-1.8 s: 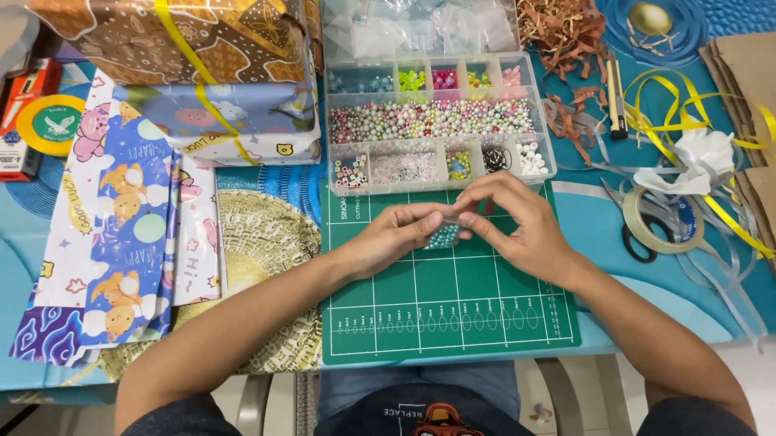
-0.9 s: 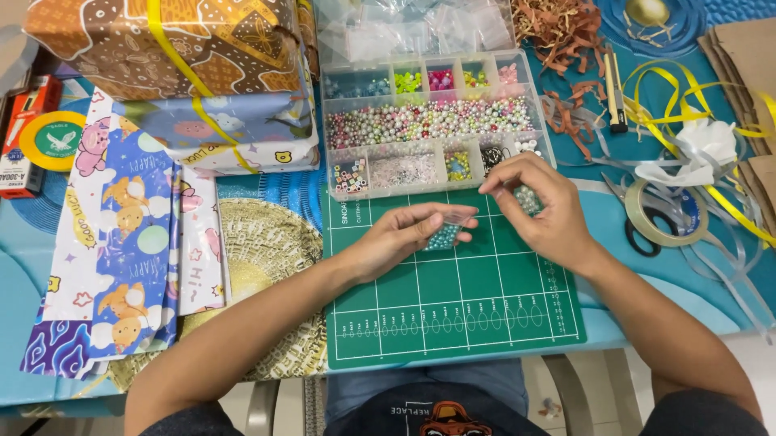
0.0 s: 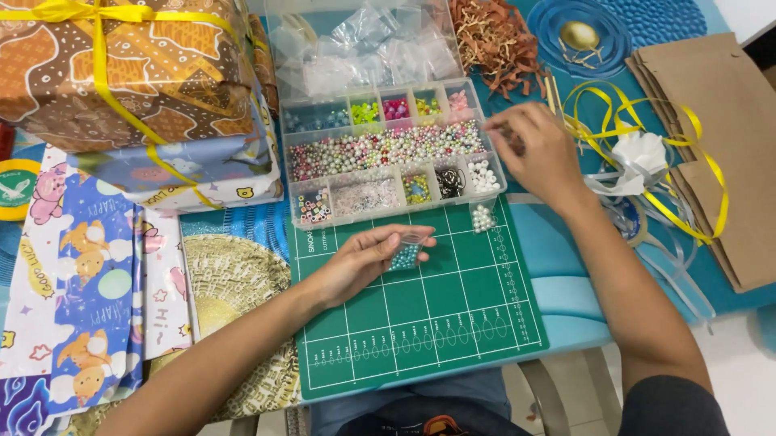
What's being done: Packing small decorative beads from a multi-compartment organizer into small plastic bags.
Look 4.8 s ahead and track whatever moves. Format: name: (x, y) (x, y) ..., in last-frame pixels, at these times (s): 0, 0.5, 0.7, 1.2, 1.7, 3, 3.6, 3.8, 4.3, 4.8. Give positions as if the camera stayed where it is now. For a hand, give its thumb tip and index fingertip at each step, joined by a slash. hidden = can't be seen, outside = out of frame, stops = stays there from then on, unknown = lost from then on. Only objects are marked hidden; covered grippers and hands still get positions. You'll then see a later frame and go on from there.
left hand: (398, 232)/(427, 228) (402, 246)/(430, 235) (403, 245)/(431, 235) (400, 236)/(430, 229) (401, 237)/(431, 230) (409, 258)/(436, 244) stops
right hand: (491, 133)/(491, 128) (453, 135)/(455, 129) (453, 136)/(454, 130) (462, 128)/(463, 126) (455, 137)/(461, 132) (452, 126)/(448, 118) (456, 108)/(441, 119) (456, 112)/(440, 118) (464, 103)/(442, 118) (467, 110)/(448, 118)

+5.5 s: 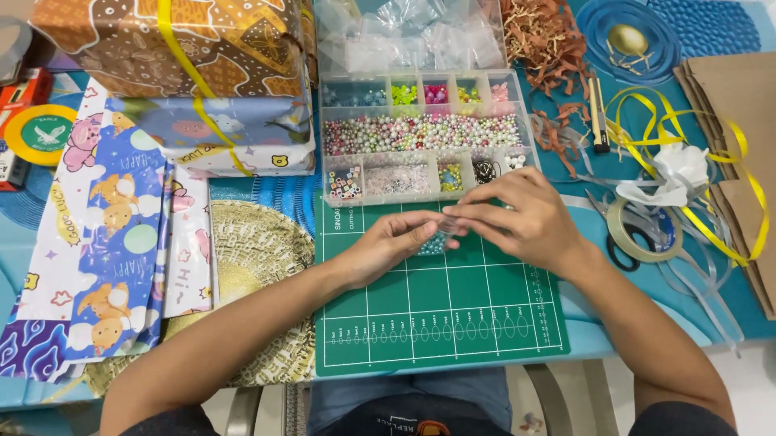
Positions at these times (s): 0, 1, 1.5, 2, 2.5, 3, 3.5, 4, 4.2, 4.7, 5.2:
right hand: (458, 218)/(452, 213) (488, 194)/(469, 196) (407, 145)/(396, 146) (406, 148)/(406, 144) (401, 138)/(404, 138) (404, 149)/(401, 138) (406, 148)/(402, 140) (441, 182)/(444, 173) (456, 216)/(450, 209) (451, 195)/(445, 192) (401, 150)/(400, 145)

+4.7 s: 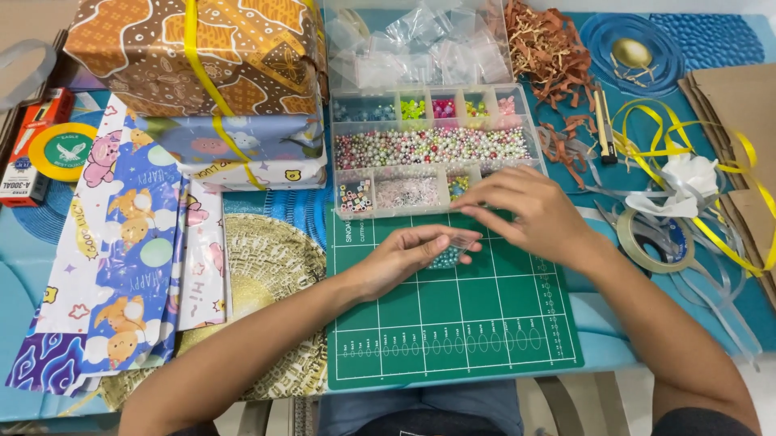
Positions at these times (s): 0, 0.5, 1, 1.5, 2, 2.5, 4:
right hand: (463, 209)/(457, 206) (412, 164)/(410, 159) (440, 167)/(433, 163) (439, 169)/(433, 165) (442, 168)/(433, 164) (429, 172)/(426, 166) (436, 172)/(428, 169)

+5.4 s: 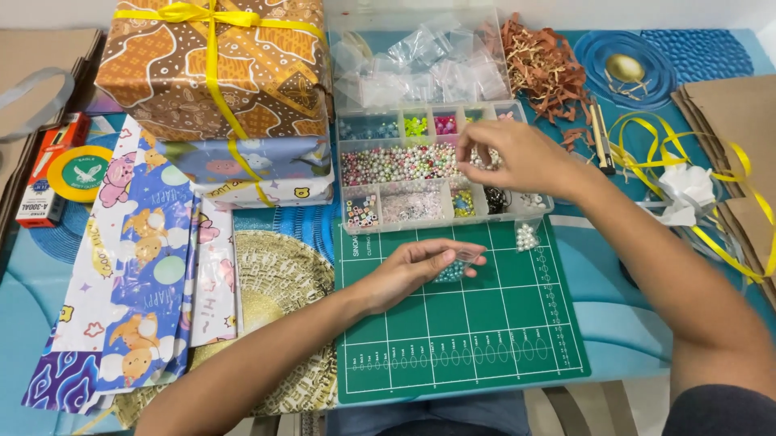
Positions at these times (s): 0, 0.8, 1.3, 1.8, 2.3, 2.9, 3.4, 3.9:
right hand: (459, 169)/(462, 162) (479, 248)/(481, 243) (467, 175)/(468, 168) (442, 170)/(435, 159) (448, 169)/(440, 161) (446, 163)/(440, 157) (453, 162)/(451, 155) (475, 245)/(467, 243)

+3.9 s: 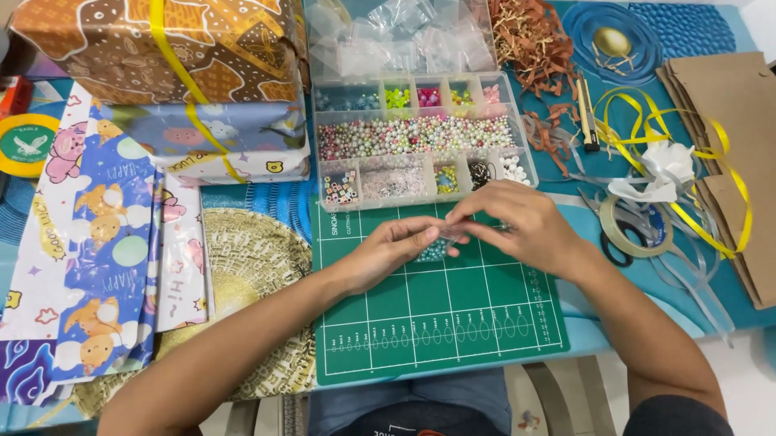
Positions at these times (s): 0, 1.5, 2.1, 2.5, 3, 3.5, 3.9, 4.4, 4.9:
right hand: (457, 224)/(449, 221) (439, 143)/(434, 139) (438, 142)/(431, 138) (438, 141)/(435, 138) (431, 138)/(431, 133) (415, 152)/(413, 142) (415, 149)/(417, 141) (458, 216)/(449, 209) (451, 239)/(447, 228)

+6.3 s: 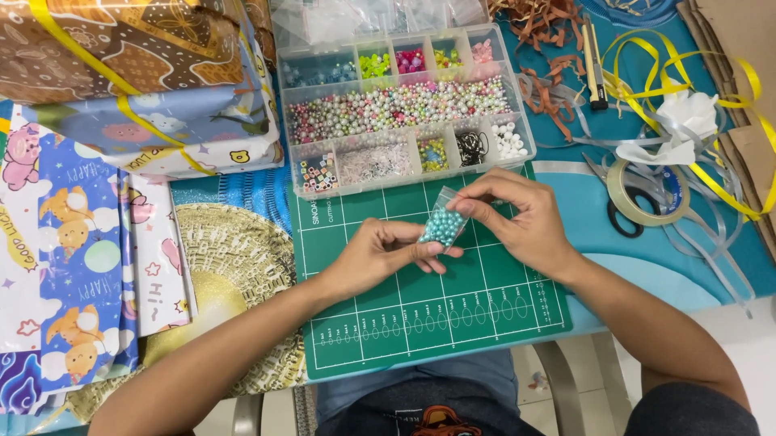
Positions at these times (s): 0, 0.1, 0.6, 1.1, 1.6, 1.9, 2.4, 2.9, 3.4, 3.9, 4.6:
small plastic bag of turquoise beads: (444, 222) (446, 223) (442, 225) (441, 226) (522, 234) (487, 191) (474, 196) stops
small empty clear plastic bag: hidden hidden hidden hidden hidden hidden hidden hidden hidden (482, 69) (434, 217)
left hand: (440, 248)/(454, 235) (436, 239)/(453, 230) (438, 243)/(450, 227) (437, 256)/(449, 227) (429, 238)/(433, 200) (426, 237)/(434, 200) (443, 247)/(461, 244) outside (350, 4)/outside (490, 103)/(500, 41) (457, 236)/(442, 180)
right hand: (456, 200)/(452, 200) (457, 199)/(451, 199) (450, 207)/(443, 203) (452, 205)/(447, 202) (513, 213)/(524, 204) (485, 202)/(491, 187) (482, 188)/(481, 164) (490, 197)/(489, 182) (488, 195)/(485, 186) (511, 157)/(504, 150) (471, 209)/(466, 201)

